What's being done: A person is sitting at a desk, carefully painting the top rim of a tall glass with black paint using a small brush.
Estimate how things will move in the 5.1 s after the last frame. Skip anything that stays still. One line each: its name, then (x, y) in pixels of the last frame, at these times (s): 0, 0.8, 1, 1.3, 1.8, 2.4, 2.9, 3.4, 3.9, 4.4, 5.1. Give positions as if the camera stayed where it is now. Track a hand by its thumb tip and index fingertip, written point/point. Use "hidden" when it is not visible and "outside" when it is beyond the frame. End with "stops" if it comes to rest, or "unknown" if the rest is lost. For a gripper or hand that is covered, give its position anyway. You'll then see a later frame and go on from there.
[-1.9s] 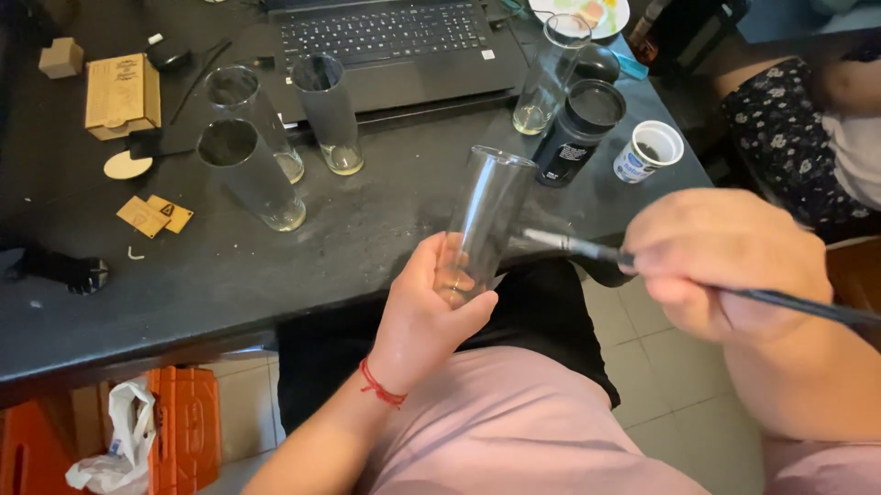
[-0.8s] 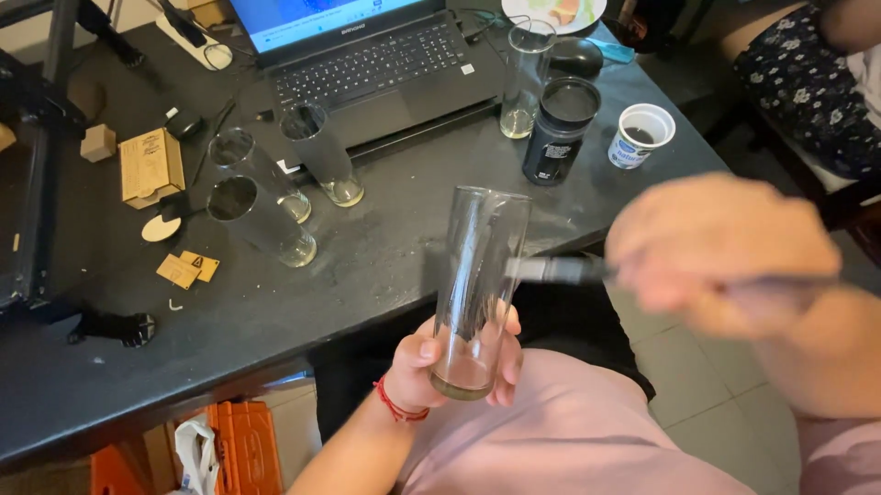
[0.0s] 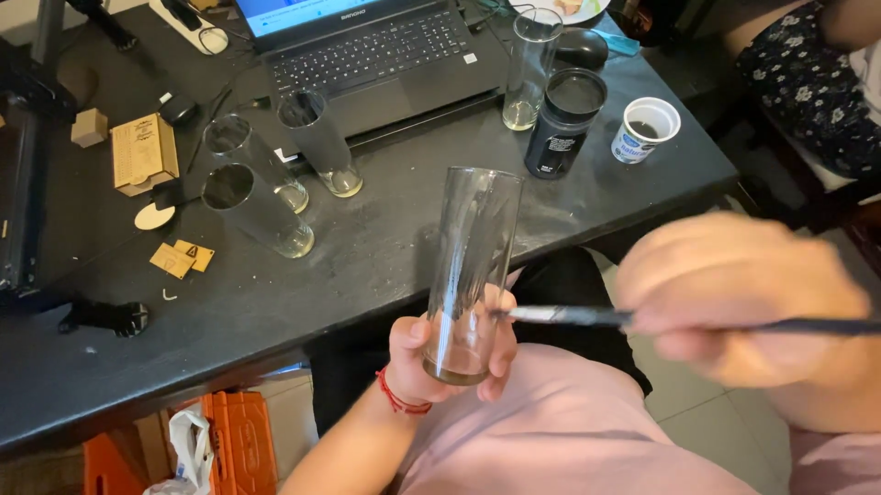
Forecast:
tall clear drinking glass: (471, 272) (484, 276) (487, 278) (495, 283) (490, 290) (476, 254) (465, 247) (453, 253) (452, 257) (456, 258) (469, 275)
black-handled paintbrush: (702, 322) (678, 364) (718, 277) (705, 310) (743, 171) (741, 263) (717, 281) (674, 266) (622, 243) (636, 247) (625, 176)
left hand: (428, 331)/(508, 323) (438, 335)/(517, 337) (444, 339)/(522, 333) (460, 348)/(526, 333) (447, 354)/(523, 343) (504, 353)/(520, 288) (461, 342)/(480, 304) (422, 338)/(476, 325) (424, 347)/(480, 339) (426, 345)/(477, 340) (435, 370)/(476, 356)
right hand: (673, 318)/(646, 305) (656, 366)/(629, 357) (710, 304)/(687, 296) (644, 319)/(624, 307) (742, 195)/(729, 187) (865, 280)/(836, 290) (831, 278)/(793, 305) (721, 287)/(695, 258) (608, 251)/(593, 240) (636, 255)/(633, 243) (626, 163)/(611, 180)

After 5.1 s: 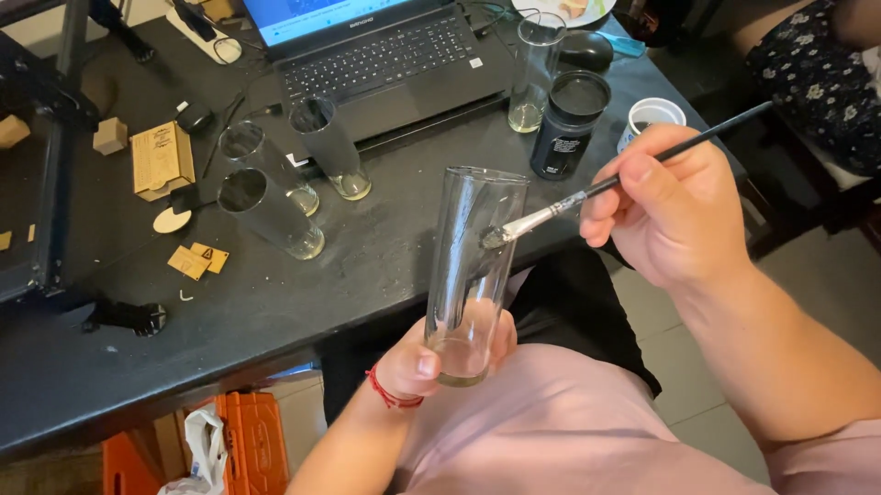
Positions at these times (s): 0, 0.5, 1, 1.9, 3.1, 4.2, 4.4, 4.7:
tall clear drinking glass: (472, 272) (469, 247) (473, 254) (467, 268) (471, 258) (476, 271) (448, 267) (465, 274)
black-handled paintbrush: (624, 175) (673, 286) (673, 196) (692, 220) (670, 295) (736, 159) (701, 260) (588, 276)
left hand: (439, 364)/(480, 351) (452, 339)/(501, 321) (461, 344)/(508, 327) (436, 355)/(466, 346) (447, 344)/(494, 330) (452, 358)/(495, 338) (412, 359)/(473, 352) (470, 393)/(513, 255)
right hand: (625, 162)/(611, 179) (638, 274)/(623, 269) (641, 213)/(631, 200) (653, 223)/(638, 225) (650, 287)/(641, 272) (711, 184)/(702, 175) (722, 277)/(709, 277) (573, 323)/(569, 298)

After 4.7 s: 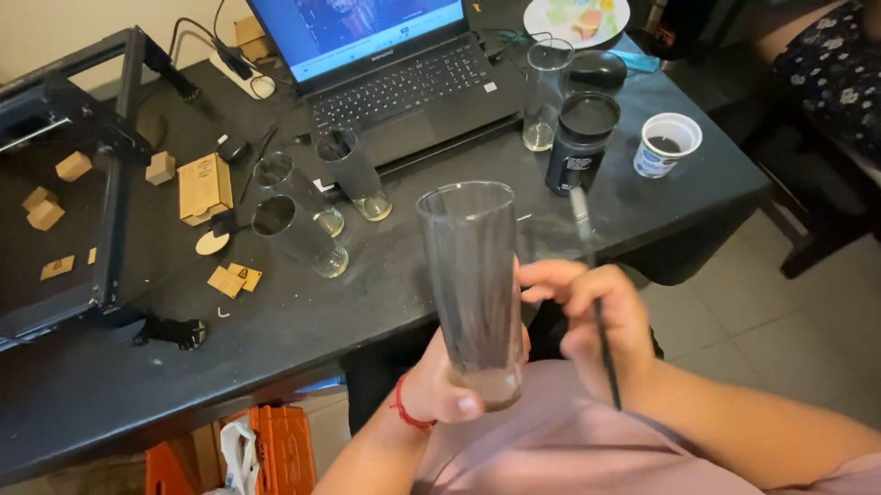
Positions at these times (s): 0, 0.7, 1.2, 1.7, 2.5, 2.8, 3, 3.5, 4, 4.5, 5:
tall clear drinking glass: (475, 292) (499, 244) (489, 256) (431, 247) (466, 245) (463, 245) (462, 243) (476, 253) (487, 265) (480, 263) (477, 259)
black-handled paintbrush: (596, 292) (575, 291) (576, 303) (664, 258) (636, 313) (653, 228) (656, 297) (666, 152) (674, 182) (683, 238) (667, 296)
left hand: (478, 404)/(523, 272) (520, 346)/(514, 318) (533, 353)/(513, 314) (425, 334)/(465, 319) (492, 318)/(444, 338) (489, 320)/(445, 340) (488, 318)/(444, 342) (491, 334)/(456, 361) (491, 349)/(460, 372) (484, 350)/(458, 369) (475, 343)/(479, 352)
right hand: (581, 338)/(580, 314) (548, 331)/(558, 318) (523, 354)/(540, 326) (649, 284)/(619, 241) (579, 311)/(554, 306) (598, 242)/(581, 225) (614, 297)/(591, 288) (626, 168)/(617, 156) (621, 200)/(611, 193) (600, 242)/(633, 246) (607, 262)/(608, 252)

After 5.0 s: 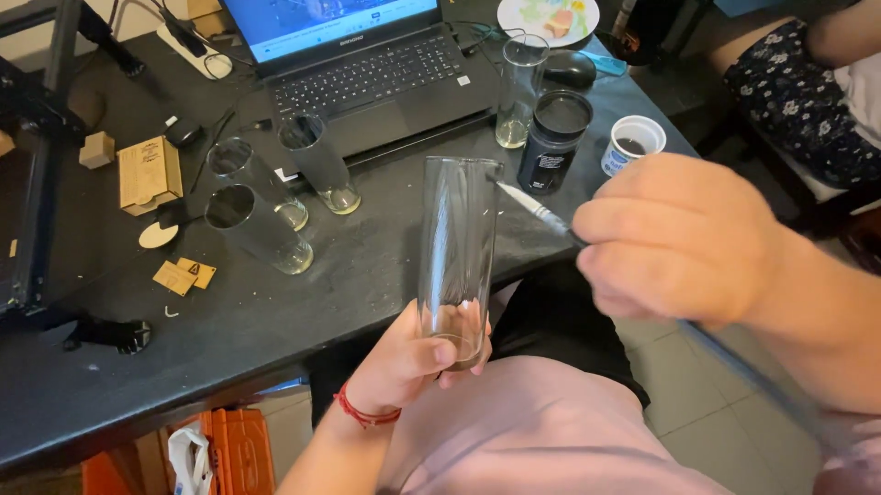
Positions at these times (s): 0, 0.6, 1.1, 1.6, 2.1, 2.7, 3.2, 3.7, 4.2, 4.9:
tall clear drinking glass: (457, 260) (456, 261) (440, 258) (441, 266) (439, 272) (448, 279) (448, 276) (448, 281) (442, 282) (431, 275)
black-handled paintbrush: (654, 302) (570, 319) (551, 265) (563, 264) (550, 280) (652, 288) (651, 284) (653, 273) (657, 345) (646, 387)
left hand: (457, 349)/(457, 357) (462, 358)/(495, 345) (446, 357)/(488, 342) (426, 364)/(465, 366) (427, 375)/(478, 371) (444, 378)/(470, 358) (453, 369)/(458, 369) (447, 382)/(452, 375) (435, 382)/(437, 384) (427, 373)/(429, 380)
right hand: (594, 266)/(595, 257) (537, 279)/(560, 292) (538, 262)/(557, 275) (560, 258)/(561, 264) (555, 286)/(548, 277) (622, 284)/(599, 266) (614, 296)/(584, 286) (601, 284)/(575, 266) (610, 338)/(576, 319) (600, 387)/(589, 357)

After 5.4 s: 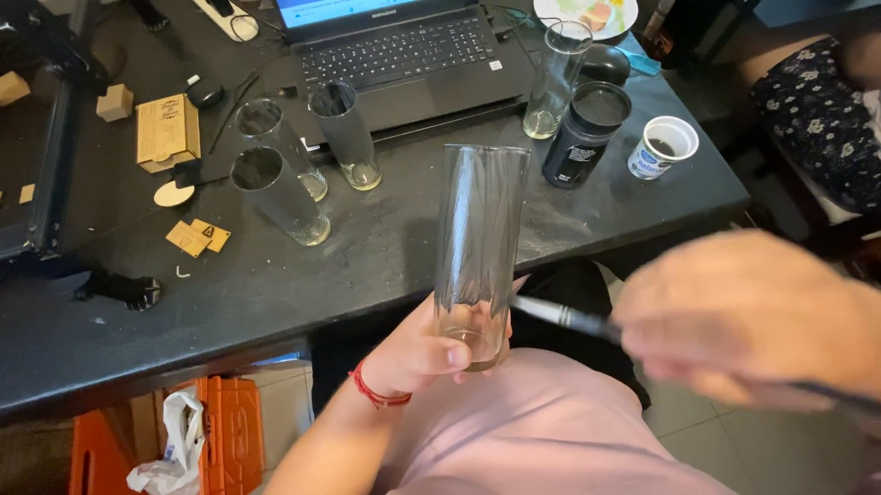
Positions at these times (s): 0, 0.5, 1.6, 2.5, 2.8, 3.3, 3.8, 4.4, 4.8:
tall clear drinking glass: (478, 254) (491, 258) (500, 254) (560, 241) (529, 232) (493, 228) (481, 223) (449, 229) (443, 231)
black-handled paintbrush: (688, 353) (702, 307) (748, 188) (572, 293) (560, 279) (544, 285) (538, 272) (590, 265) (653, 323)
left hand: (474, 354)/(519, 306) (498, 357)/(483, 348) (512, 350)/(491, 330) (521, 347)/(513, 278) (518, 350)/(507, 262) (510, 333)/(504, 275) (494, 322)/(506, 291) (430, 327)/(493, 302) (419, 327)/(481, 325)
right hand: (659, 338)/(631, 326) (701, 322)/(636, 301) (859, 216)/(791, 199) (525, 330)/(530, 294) (509, 330)/(542, 265) (491, 343)/(532, 273) (488, 347)/(530, 269) (550, 308)/(582, 287) (641, 333)/(593, 289)

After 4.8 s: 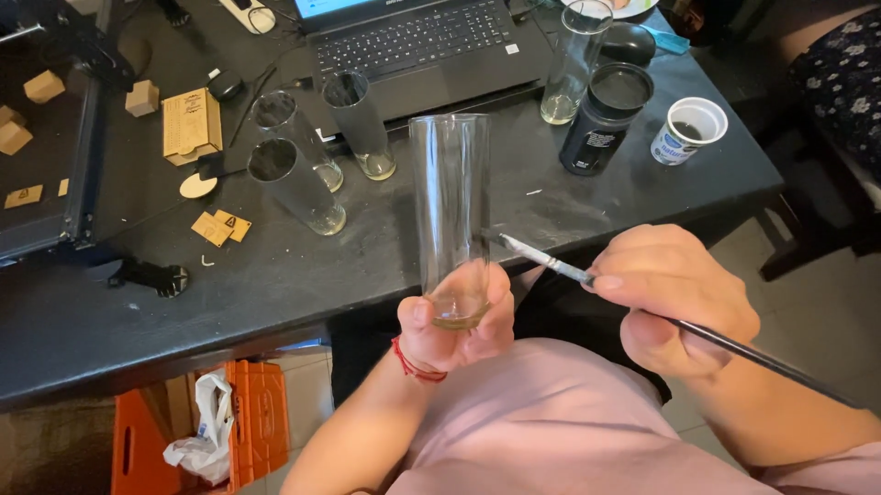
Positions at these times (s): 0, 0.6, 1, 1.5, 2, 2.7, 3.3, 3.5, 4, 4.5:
tall clear drinking glass: (453, 220) (456, 233) (458, 237) (457, 235) (458, 245) (454, 238) (459, 249) (453, 248) (455, 250) (465, 250)
black-handled paintbrush: (668, 316) (615, 213) (583, 248) (685, 281) (720, 264) (699, 279) (684, 174) (683, 245) (690, 226) (687, 236)
left hand: (429, 316)/(492, 315) (435, 330)/(499, 319) (445, 341)/(510, 320) (439, 340)/(484, 334) (437, 342)/(475, 335) (430, 337)/(459, 343) (424, 347)/(489, 341) (421, 349)/(488, 340) (423, 349)/(489, 342) (429, 347)/(495, 343)
right hand: (654, 326)/(605, 280) (621, 221)/(603, 199) (572, 247)/(565, 243) (656, 294)/(634, 251) (770, 313)/(704, 262) (670, 294)/(658, 264) (625, 179)/(622, 170) (653, 256)/(607, 232) (656, 235)/(613, 228) (652, 242)/(613, 225)

